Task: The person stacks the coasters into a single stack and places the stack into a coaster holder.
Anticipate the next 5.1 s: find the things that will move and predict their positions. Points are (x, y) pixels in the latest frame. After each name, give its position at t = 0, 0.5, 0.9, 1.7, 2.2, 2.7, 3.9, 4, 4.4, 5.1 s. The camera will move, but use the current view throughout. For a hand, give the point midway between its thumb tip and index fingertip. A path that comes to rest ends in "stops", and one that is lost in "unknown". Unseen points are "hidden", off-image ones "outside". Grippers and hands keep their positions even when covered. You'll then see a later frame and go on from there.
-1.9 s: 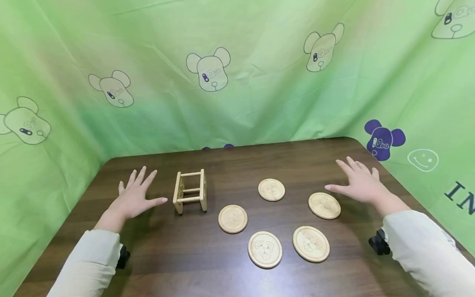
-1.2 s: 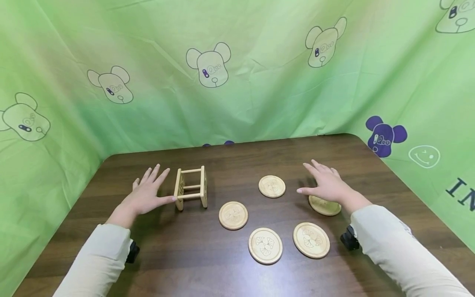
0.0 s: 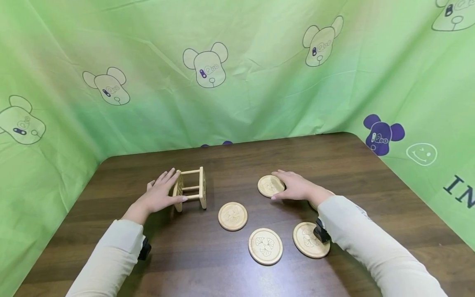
round wooden coaster: (271, 186) (271, 186) (271, 186) (271, 186) (270, 180) (270, 179) (277, 193) (278, 195) (279, 199) (279, 199)
right hand: (285, 184) (282, 186) (281, 186) (280, 188) (279, 185) (277, 182) (283, 194) (285, 196) (286, 200) (292, 198)

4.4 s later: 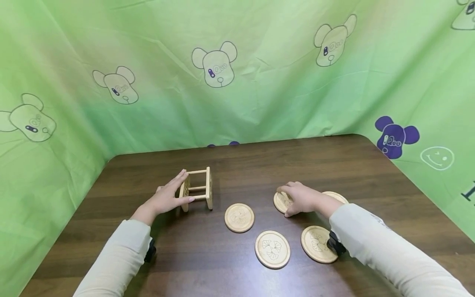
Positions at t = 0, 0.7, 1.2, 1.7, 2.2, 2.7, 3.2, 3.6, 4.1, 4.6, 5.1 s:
round wooden coaster: (332, 203) (332, 203) (332, 203) (332, 203) (333, 205) (333, 204) (332, 204) (324, 199) (307, 197) (297, 198) (290, 199)
right hand: (294, 203) (300, 201) (315, 199) (330, 202) (337, 205) (336, 205) (336, 204) (328, 199) (313, 196) (303, 198) (296, 200)

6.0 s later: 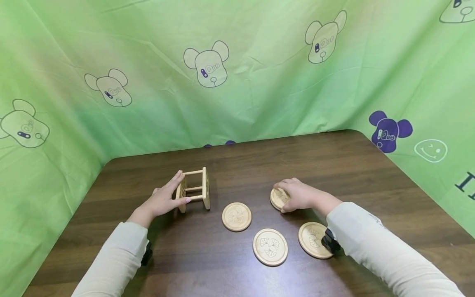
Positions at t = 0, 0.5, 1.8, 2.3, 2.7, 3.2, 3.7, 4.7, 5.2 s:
round wooden coaster: (317, 240) (317, 240) (317, 240) (317, 240) (317, 240) (318, 241) (318, 242) (307, 215) (298, 200)
right hand: (291, 199) (293, 198) (313, 215) (316, 226) (320, 237) (325, 243) (326, 242) (313, 215) (303, 200)

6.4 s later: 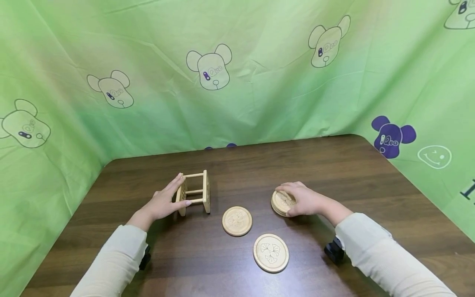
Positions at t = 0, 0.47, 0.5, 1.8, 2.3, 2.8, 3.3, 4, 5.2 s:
round wooden coaster: (271, 252) (271, 252) (271, 252) (271, 252) (271, 252) (271, 253) (272, 255) (274, 247) (289, 202)
right hand: (294, 201) (294, 202) (294, 201) (285, 230) (281, 249) (279, 258) (280, 259) (282, 249) (298, 203)

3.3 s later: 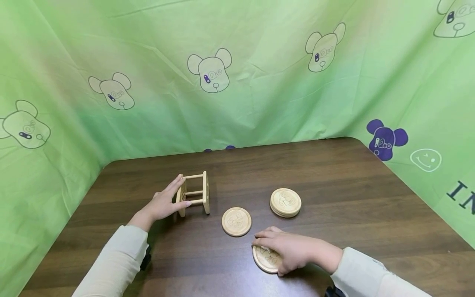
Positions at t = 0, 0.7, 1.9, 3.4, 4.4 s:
round wooden coaster: (270, 253) (272, 246) (286, 202) stops
right hand: (278, 257) (280, 247) (295, 202) (294, 200) (288, 199)

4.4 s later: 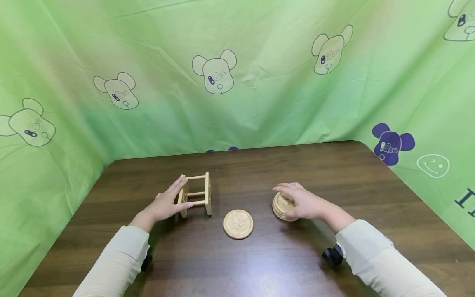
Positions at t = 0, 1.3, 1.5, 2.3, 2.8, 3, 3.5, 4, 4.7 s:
round wooden coaster: (238, 224) (238, 224) (238, 224) (238, 224) (239, 224) (239, 224) (240, 224) (246, 221) (262, 211)
right hand: (291, 202) (266, 216) (263, 219) (251, 223) (247, 226) (247, 226) (248, 227) (256, 224) (271, 214)

